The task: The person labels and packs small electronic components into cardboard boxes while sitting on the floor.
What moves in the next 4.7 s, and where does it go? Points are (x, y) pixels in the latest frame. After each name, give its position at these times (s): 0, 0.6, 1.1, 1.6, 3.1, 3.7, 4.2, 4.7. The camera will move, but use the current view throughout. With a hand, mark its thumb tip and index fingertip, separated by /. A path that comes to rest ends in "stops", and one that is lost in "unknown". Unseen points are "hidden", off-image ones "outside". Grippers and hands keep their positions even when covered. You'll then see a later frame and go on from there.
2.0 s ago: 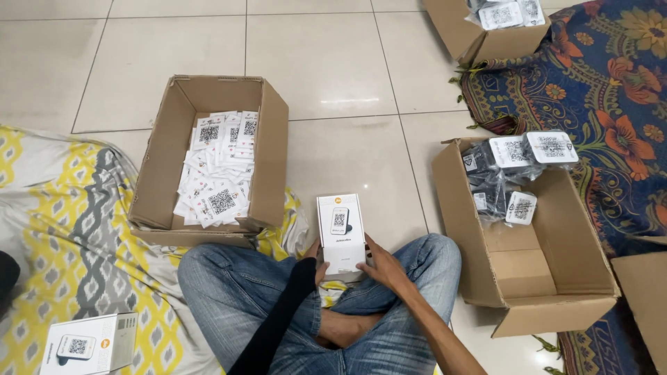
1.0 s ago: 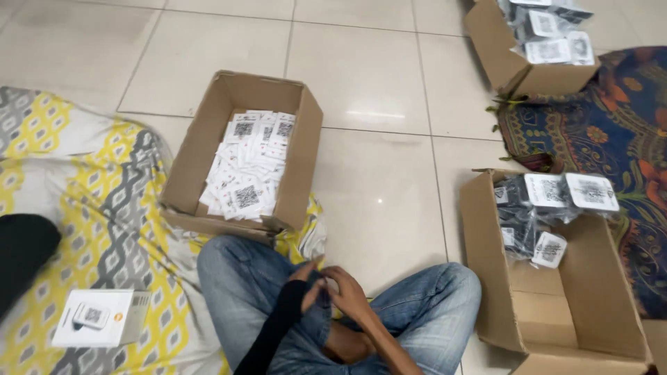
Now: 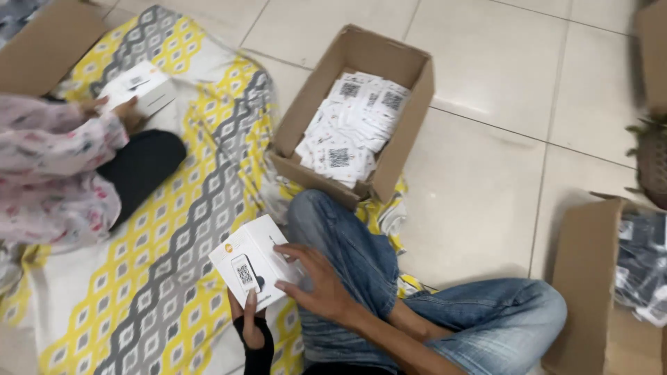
white product box: (253, 265) (445, 229) (460, 223) (472, 220) (455, 197) (459, 195) (459, 196) (466, 205)
left hand: (261, 289)/(245, 271) (434, 231)/(427, 217) (447, 241)/(450, 233) (485, 167)/(516, 148) (443, 213)/(451, 204) (446, 208)/(451, 202) (448, 211)/(451, 206) (457, 213)/(471, 193)
right hand: (277, 288)/(278, 249) (457, 243)/(464, 235) (473, 290)/(470, 276) (442, 270)/(451, 238) (448, 246)/(450, 230) (448, 247)/(452, 217) (440, 244)/(449, 216) (466, 219)/(490, 184)

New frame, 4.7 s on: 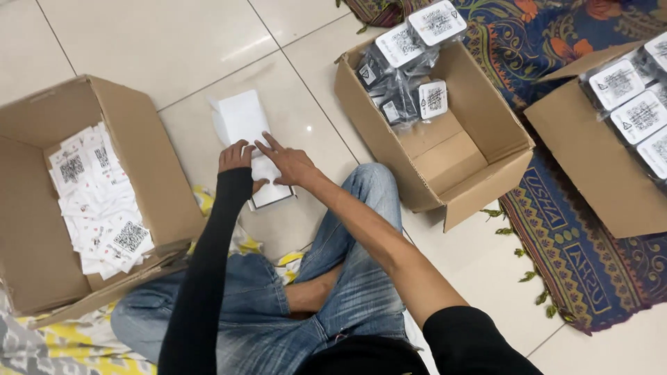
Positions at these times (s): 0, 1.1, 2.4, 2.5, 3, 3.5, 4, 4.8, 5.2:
white product box: (263, 172) (272, 207) stops
plastic-wrapped QR device: (431, 99) (432, 96) (331, 304) (337, 305) (290, 264) (273, 219) (269, 211) (275, 227) (272, 226)
left hand: (268, 180)/(261, 154) (433, 158)/(443, 123) (316, 294)/(307, 275) (318, 309)/(301, 280) (278, 249)/(261, 235) (264, 249)/(255, 215) (257, 236)/(254, 215) (283, 252)/(249, 216) (168, 220)/(157, 206)
right hand: (274, 182)/(256, 141) (435, 112)/(431, 79) (332, 278)/(327, 276) (336, 281)/(333, 282) (307, 294)/(296, 236) (297, 245)/(279, 209) (301, 221)/(289, 206) (286, 219)/(303, 223) (203, 218)/(231, 214)

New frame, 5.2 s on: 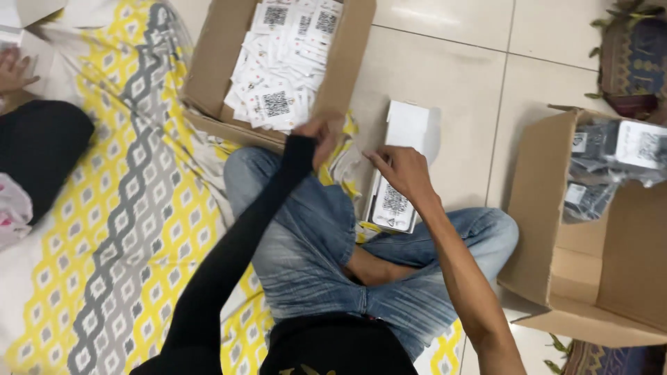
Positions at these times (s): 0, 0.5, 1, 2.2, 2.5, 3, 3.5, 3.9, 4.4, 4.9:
white product box: (401, 177) (401, 177) (401, 177) (408, 190) (409, 191) (403, 172) (398, 174) (402, 172) (412, 157) hidden
white QR code card: (275, 103) (277, 104) (327, 162) hidden hidden hidden hidden hidden hidden hidden
left hand: (334, 132)/(337, 115) (268, 122)/(252, 91) (308, 165)/(309, 162) (397, 187)/(391, 149) (403, 214)/(392, 157) (376, 187)/(391, 160) (378, 208)/(373, 177) (384, 202)/(387, 149) (390, 210)/(389, 196) (366, 202)/(370, 182)
right hand: (367, 154)/(383, 167) (282, 129)/(291, 126) (345, 174)/(350, 166) (426, 192)/(432, 161) (414, 211)/(430, 162) (417, 197)/(417, 158) (409, 210)/(425, 179) (413, 207)/(424, 162) (408, 222)/(404, 195) (368, 206)/(360, 196)

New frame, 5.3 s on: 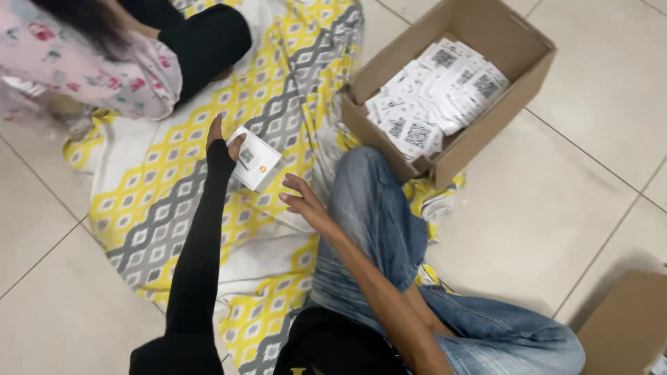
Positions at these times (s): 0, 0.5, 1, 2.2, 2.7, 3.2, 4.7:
white product box: (253, 159) (257, 187) (479, 224) (501, 218) (513, 223) (499, 213) (482, 209)
left hand: (243, 136)/(223, 114) (245, 216)/(253, 213) (430, 235)/(431, 199) (474, 226)/(478, 218) (536, 180)/(588, 159) (461, 231)/(482, 220) (467, 220)/(482, 212)
right hand: (286, 197)/(286, 176) (272, 205)/(284, 183) (473, 256)/(490, 243) (456, 256)/(477, 234) (456, 252)/(467, 237) (456, 254)/(469, 237) (470, 240)/(477, 233)

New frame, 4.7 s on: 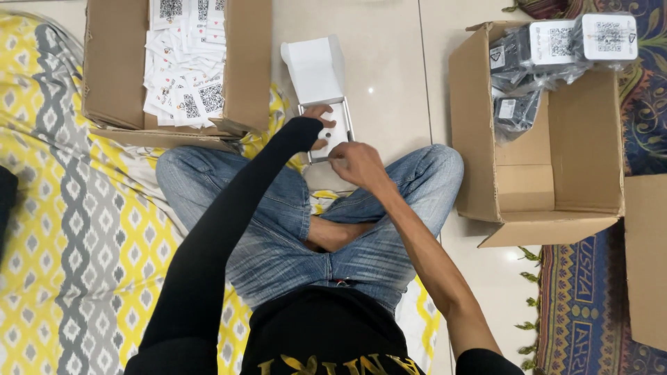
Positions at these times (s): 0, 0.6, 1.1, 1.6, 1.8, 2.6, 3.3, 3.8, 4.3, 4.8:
white product box: (325, 125) (329, 143) (328, 152) (321, 150) stops
plastic-wrapped QR device: (516, 110) (516, 110) (516, 110) (516, 110) (523, 119) (546, 167) (368, 246) (353, 225) (316, 160) (317, 155)
left hand: (328, 141)/(333, 125) (322, 162)/(322, 119) (321, 168)/(323, 128) (373, 150)/(380, 108) (487, 157)/(503, 123) (471, 151)/(482, 149) (365, 261)/(364, 238) (341, 225)/(346, 205) (302, 193)/(292, 147) (290, 187)/(299, 162)
right hand: (331, 163)/(333, 151) (342, 162)/(329, 119) (334, 168)/(328, 128) (459, 130)/(474, 109) (531, 113)/(570, 102) (564, 201)/(575, 167) (376, 239)/(377, 229) (354, 223)/(364, 188) (324, 180)/(333, 144) (328, 169)/(325, 161)

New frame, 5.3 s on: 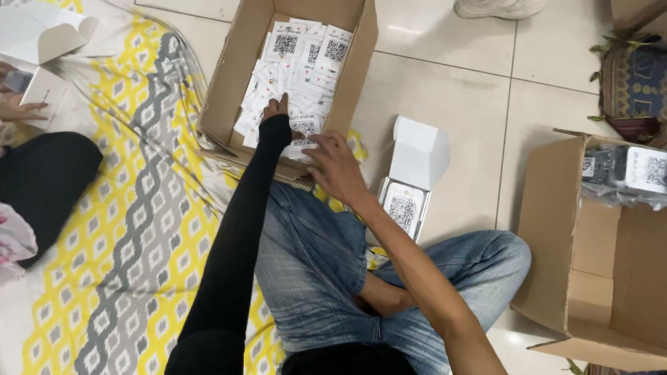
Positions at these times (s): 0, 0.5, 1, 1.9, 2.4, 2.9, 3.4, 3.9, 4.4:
white product box: (406, 194) (406, 194) (406, 194) (410, 209) (404, 192) (406, 183) (415, 130) hidden hidden
white QR code card: (302, 133) (351, 162) (402, 201) hidden hidden hidden hidden hidden hidden
left hand: (301, 138)/(282, 94) (331, 161)/(329, 160) (392, 185)/(379, 177) (399, 219)/(401, 171) (368, 205)/(393, 180) (383, 211)/(378, 189) (394, 160)/(402, 132) (377, 205)/(380, 183) (362, 216)/(368, 198)
right hand: (308, 172)/(305, 152) (389, 204)/(390, 183) (418, 195)/(439, 190) (416, 215)/(433, 185) (427, 222)/(422, 184) (417, 213)/(431, 192) (425, 171)/(431, 140) (388, 213)/(385, 191) (419, 262)/(417, 245)

